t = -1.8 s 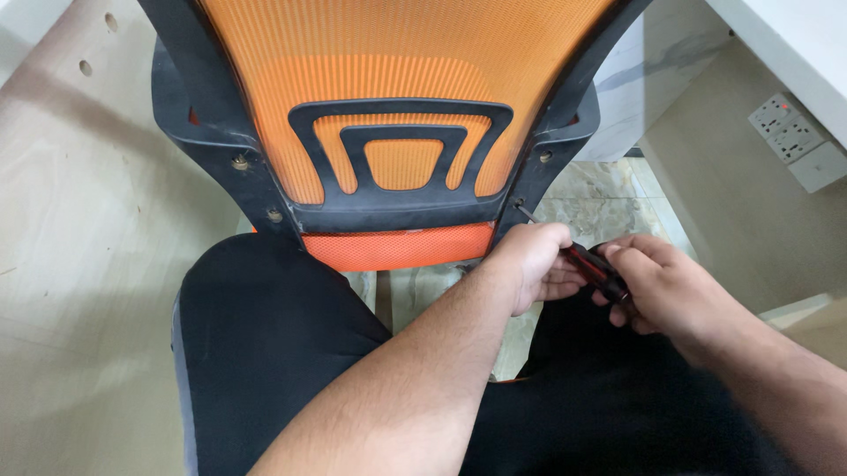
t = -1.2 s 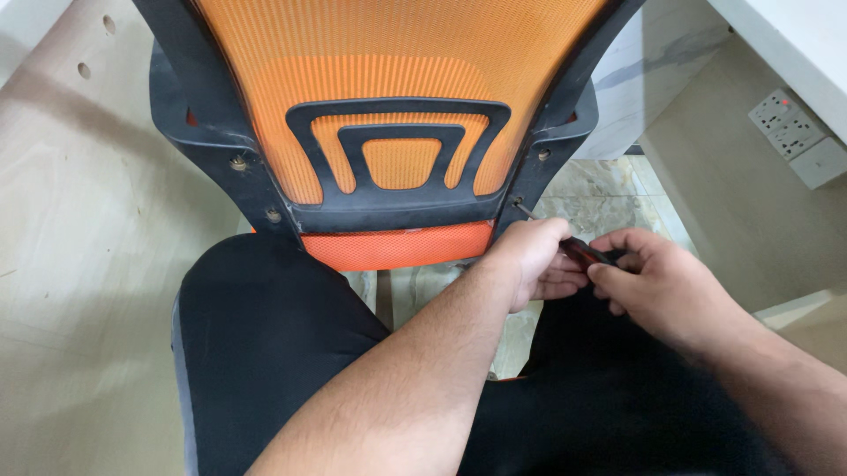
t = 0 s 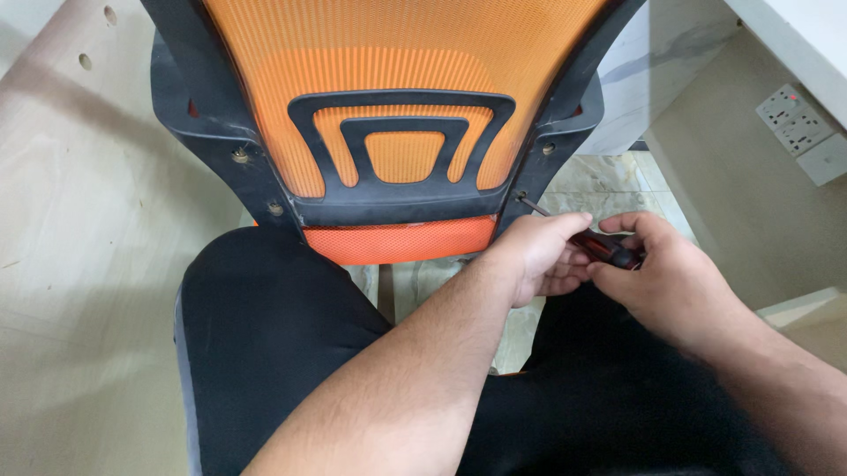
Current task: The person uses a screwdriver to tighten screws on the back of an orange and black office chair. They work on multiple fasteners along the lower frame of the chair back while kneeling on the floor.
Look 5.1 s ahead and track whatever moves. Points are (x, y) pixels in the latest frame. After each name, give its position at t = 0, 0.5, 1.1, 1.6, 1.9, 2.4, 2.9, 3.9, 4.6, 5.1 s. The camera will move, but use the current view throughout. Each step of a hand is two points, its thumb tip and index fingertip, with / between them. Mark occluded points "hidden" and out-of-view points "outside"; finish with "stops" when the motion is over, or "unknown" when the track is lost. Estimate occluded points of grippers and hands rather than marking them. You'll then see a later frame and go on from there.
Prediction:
left hand: (587, 215)/(592, 248) (584, 218)/(580, 253) (579, 219)/(586, 246) (577, 225)/(582, 248) (570, 226)/(581, 246) (568, 226)/(581, 244) (570, 222)/(583, 245) (572, 223)/(585, 251) (577, 216)/(579, 245) (572, 216)/(579, 238)
right hand: (594, 267)/(601, 233) (606, 276)/(599, 231) (589, 258)/(586, 258) (592, 273)/(588, 252) (597, 262)/(582, 251) (600, 253)/(578, 252) (599, 248)/(573, 246) (594, 277)/(590, 257) (594, 274)/(591, 237) (585, 269)/(581, 225)

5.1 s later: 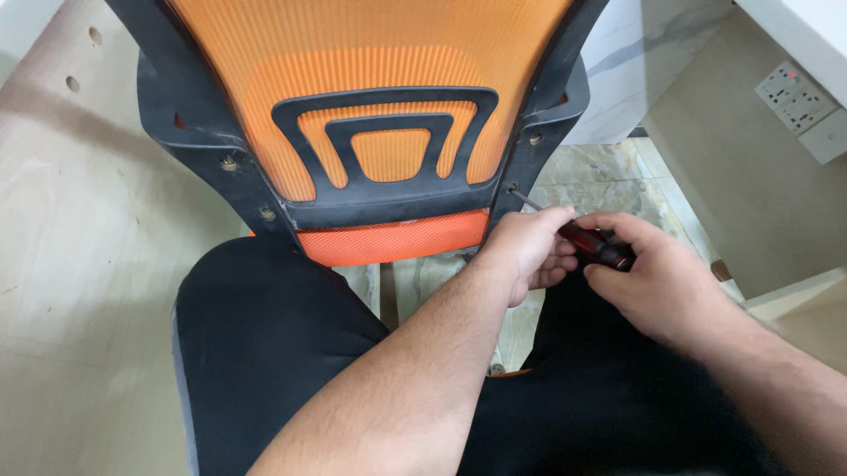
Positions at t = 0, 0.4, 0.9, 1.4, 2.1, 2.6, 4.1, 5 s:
left hand: (569, 210)/(577, 232) (566, 210)/(574, 236) (564, 211)/(571, 230) (563, 216)/(571, 231) (550, 211)/(564, 223) (518, 200)/(505, 198) (521, 207)/(517, 211) (520, 206)/(519, 215)
right hand: (582, 264)/(577, 220) (585, 267)/(581, 225) (584, 268)/(588, 217) (588, 271)/(585, 230) (601, 245)/(579, 261) (598, 247)/(580, 244) (603, 255)/(586, 250) (597, 249)/(584, 252)

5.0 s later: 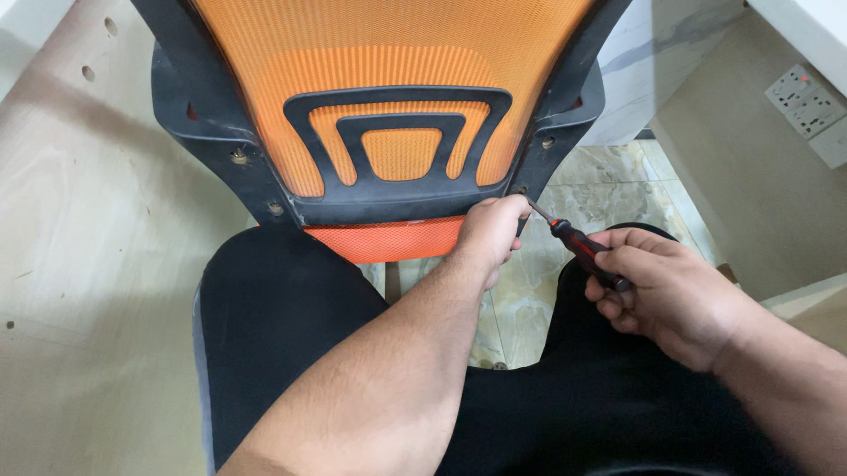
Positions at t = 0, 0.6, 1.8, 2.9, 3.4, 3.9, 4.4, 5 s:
left hand: (526, 206)/(525, 215) (527, 208)/(526, 219) (575, 208)/(579, 232) (572, 207)/(582, 232) (572, 206)/(582, 227) (570, 208)/(578, 227) (570, 207)/(579, 231) (563, 217)/(579, 230)
right hand: (603, 250)/(591, 252) (606, 251)/(591, 248) (601, 267)/(598, 222) (601, 274)/(609, 233) (596, 252)/(591, 229) (597, 259)/(610, 210) (598, 257)/(604, 215) (607, 246)/(580, 253)

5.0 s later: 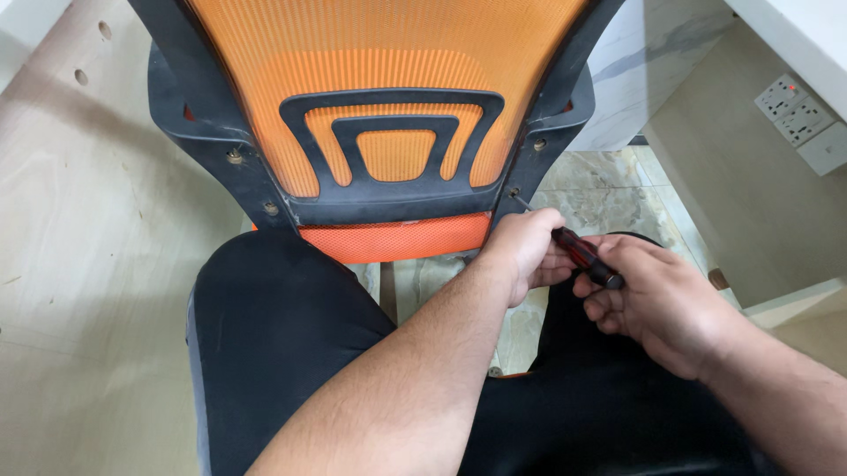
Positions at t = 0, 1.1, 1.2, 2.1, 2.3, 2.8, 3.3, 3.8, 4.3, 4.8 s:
right hand: (603, 247)/(575, 253) (620, 241)/(594, 246) (610, 243)/(588, 259) (609, 249)/(594, 241) (601, 259)/(590, 237) (599, 246)/(585, 238) (599, 263)/(587, 235) (595, 261)/(592, 237) (603, 269)/(598, 237) (595, 253)/(596, 226)

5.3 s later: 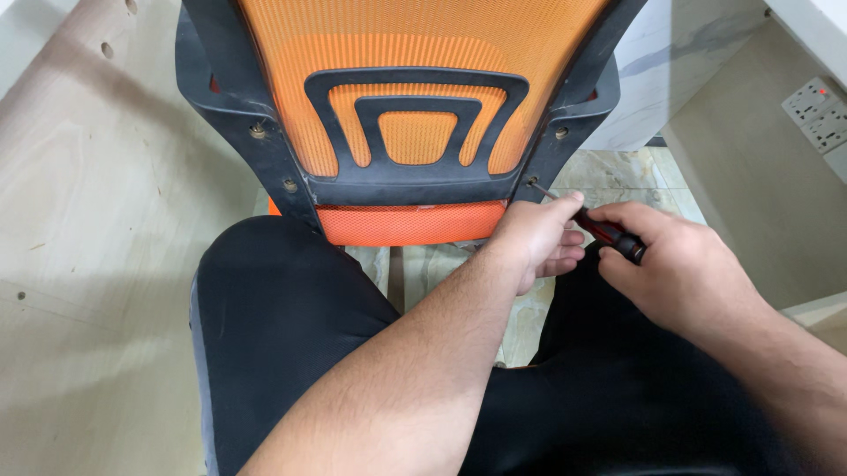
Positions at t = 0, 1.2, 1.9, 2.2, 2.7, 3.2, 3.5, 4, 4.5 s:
red and black screwdriver: (596, 226) (593, 222) (585, 231) (583, 230) (586, 230) (581, 243) (597, 226) (609, 203) (619, 201)
left hand: (575, 201)/(576, 221) (582, 197)/(592, 217) (574, 203)/(586, 224) (575, 197)/(586, 216) (571, 207)/(585, 217) (572, 213)/(574, 231) (592, 197)/(591, 215) (542, 214)/(509, 166) (548, 214)/(515, 169)
right hand: (602, 252)/(599, 213) (609, 252)/(612, 226) (595, 256)/(593, 236) (603, 233)/(590, 231) (596, 260)/(618, 230) (603, 235)/(587, 246) (623, 237)/(594, 224) (640, 218)/(612, 204) (654, 209)/(623, 204)

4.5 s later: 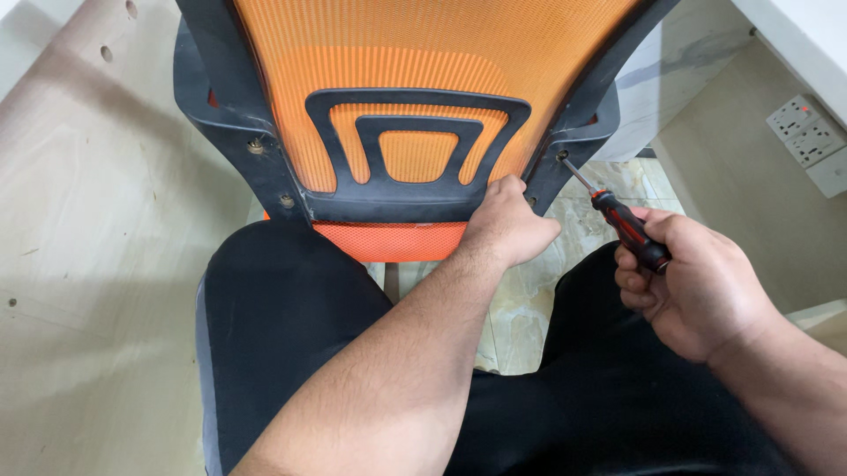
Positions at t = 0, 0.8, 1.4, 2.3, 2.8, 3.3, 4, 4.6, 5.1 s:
red and black screwdriver: (617, 216) (608, 223) (611, 227) (608, 225) stops
left hand: (547, 227)/(514, 182) (605, 205)/(607, 227) (609, 211)/(614, 230) (615, 205)/(609, 239) (614, 210)/(609, 237) (612, 210)/(604, 236) (602, 209)/(609, 228) (615, 211)/(605, 239) (615, 211)/(608, 237)
right hand: (651, 224)/(620, 219) (645, 237)/(617, 253) (632, 234)/(625, 235) (626, 264)/(642, 232) (608, 264)/(631, 224) (614, 266)/(631, 229) (628, 236)/(599, 253) (614, 266)/(626, 230) (615, 270)/(629, 237)

